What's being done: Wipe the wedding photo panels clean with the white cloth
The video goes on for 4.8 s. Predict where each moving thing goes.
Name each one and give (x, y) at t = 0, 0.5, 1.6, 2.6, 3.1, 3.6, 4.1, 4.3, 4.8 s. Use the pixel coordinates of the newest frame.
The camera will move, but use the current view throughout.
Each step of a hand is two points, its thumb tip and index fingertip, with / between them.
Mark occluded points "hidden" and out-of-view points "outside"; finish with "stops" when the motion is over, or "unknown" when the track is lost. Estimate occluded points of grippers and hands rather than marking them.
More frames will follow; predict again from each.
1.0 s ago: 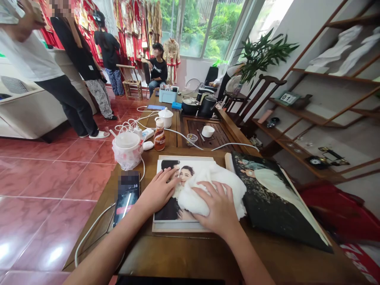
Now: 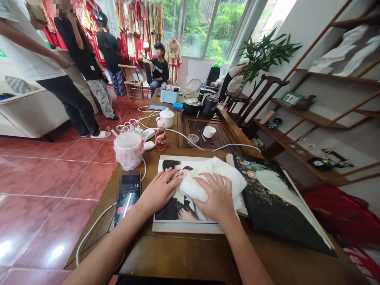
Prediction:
white cloth: (213, 184) (214, 195) (213, 188) (215, 195) (215, 195) (212, 185) (219, 200) (213, 187) (216, 199)
right hand: (195, 195)/(194, 181) (198, 211)/(195, 193) (193, 204)/(193, 187) (192, 216)/(193, 194) (193, 213)/(193, 191) (193, 198)/(191, 179) (199, 218)/(196, 195) (192, 201)/(192, 182) (195, 219)/(192, 195)

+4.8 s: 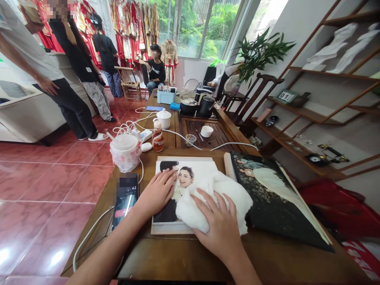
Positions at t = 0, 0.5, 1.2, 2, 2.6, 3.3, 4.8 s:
white cloth: (214, 200) (209, 183) (210, 186) (215, 200) (224, 219) (219, 216) (217, 215)
left hand: (174, 187)/(179, 177) (173, 188)/(180, 176) (173, 189)/(179, 179) (175, 200)/(181, 190) stops
right hand: (193, 221)/(191, 197) (189, 196)/(189, 178) (189, 201)/(189, 183) (192, 216)/(194, 196) (197, 237)/(199, 214) (192, 234)/(195, 210) (193, 232)/(194, 211)

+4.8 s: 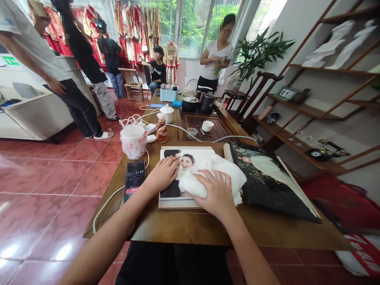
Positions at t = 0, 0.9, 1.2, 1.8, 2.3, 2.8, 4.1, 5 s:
white cloth: (213, 178) (211, 167) (213, 173) (213, 169) (212, 168) (216, 178) (212, 171) (214, 176)
right hand: (193, 192)/(194, 177) (192, 177)/(193, 164) (192, 187)/(194, 172) (193, 178)/(195, 166) (194, 176)/(195, 164) (195, 190)/(197, 176) (191, 182)/(193, 169) (193, 189)/(196, 174)

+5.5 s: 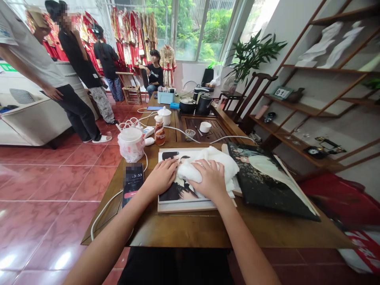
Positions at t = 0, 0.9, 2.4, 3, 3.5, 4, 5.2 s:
white cloth: (208, 169) (210, 172) (209, 168) (210, 173) (211, 179) (209, 168) (212, 178)
right hand: (190, 178)/(191, 166) (192, 181)/(193, 168) (190, 177)/(192, 165) (192, 186)/(193, 172) (191, 194)/(193, 178) (191, 180)/(192, 167) (193, 193)/(194, 178)

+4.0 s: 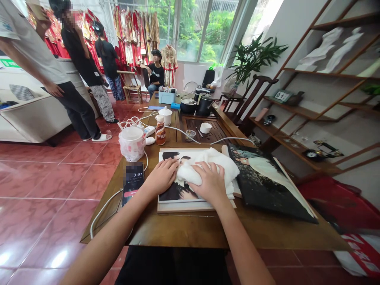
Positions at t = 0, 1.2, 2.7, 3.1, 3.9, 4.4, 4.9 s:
white cloth: (208, 169) (211, 179) (213, 182) (209, 172) (209, 173) (208, 170) (210, 178)
right hand: (190, 180)/(191, 167) (192, 194)/(193, 179) (193, 196)/(194, 180) (189, 181)/(191, 168) (189, 185)/(192, 172) (189, 180)/(190, 167) (190, 192)/(192, 176)

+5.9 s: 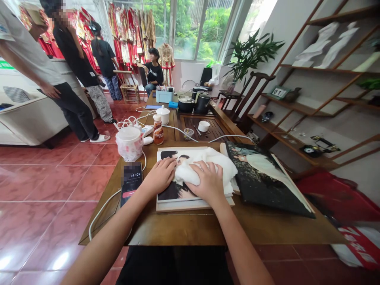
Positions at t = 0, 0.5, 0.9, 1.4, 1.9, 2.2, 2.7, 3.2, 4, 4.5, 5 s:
white cloth: (207, 169) (211, 180) (208, 174) (209, 174) (212, 182) (209, 173) (210, 180) (208, 169) (208, 169) (208, 177) (206, 161)
right hand: (188, 180)/(190, 167) (191, 194)/(192, 178) (188, 187)/(191, 172) (189, 187)/(191, 172) (192, 197)/(193, 180) (190, 187)/(192, 172) (192, 196)/(192, 179) (191, 181)/(191, 167) (190, 181)/(190, 166) (193, 196)/(191, 178) (192, 174)/(191, 161)

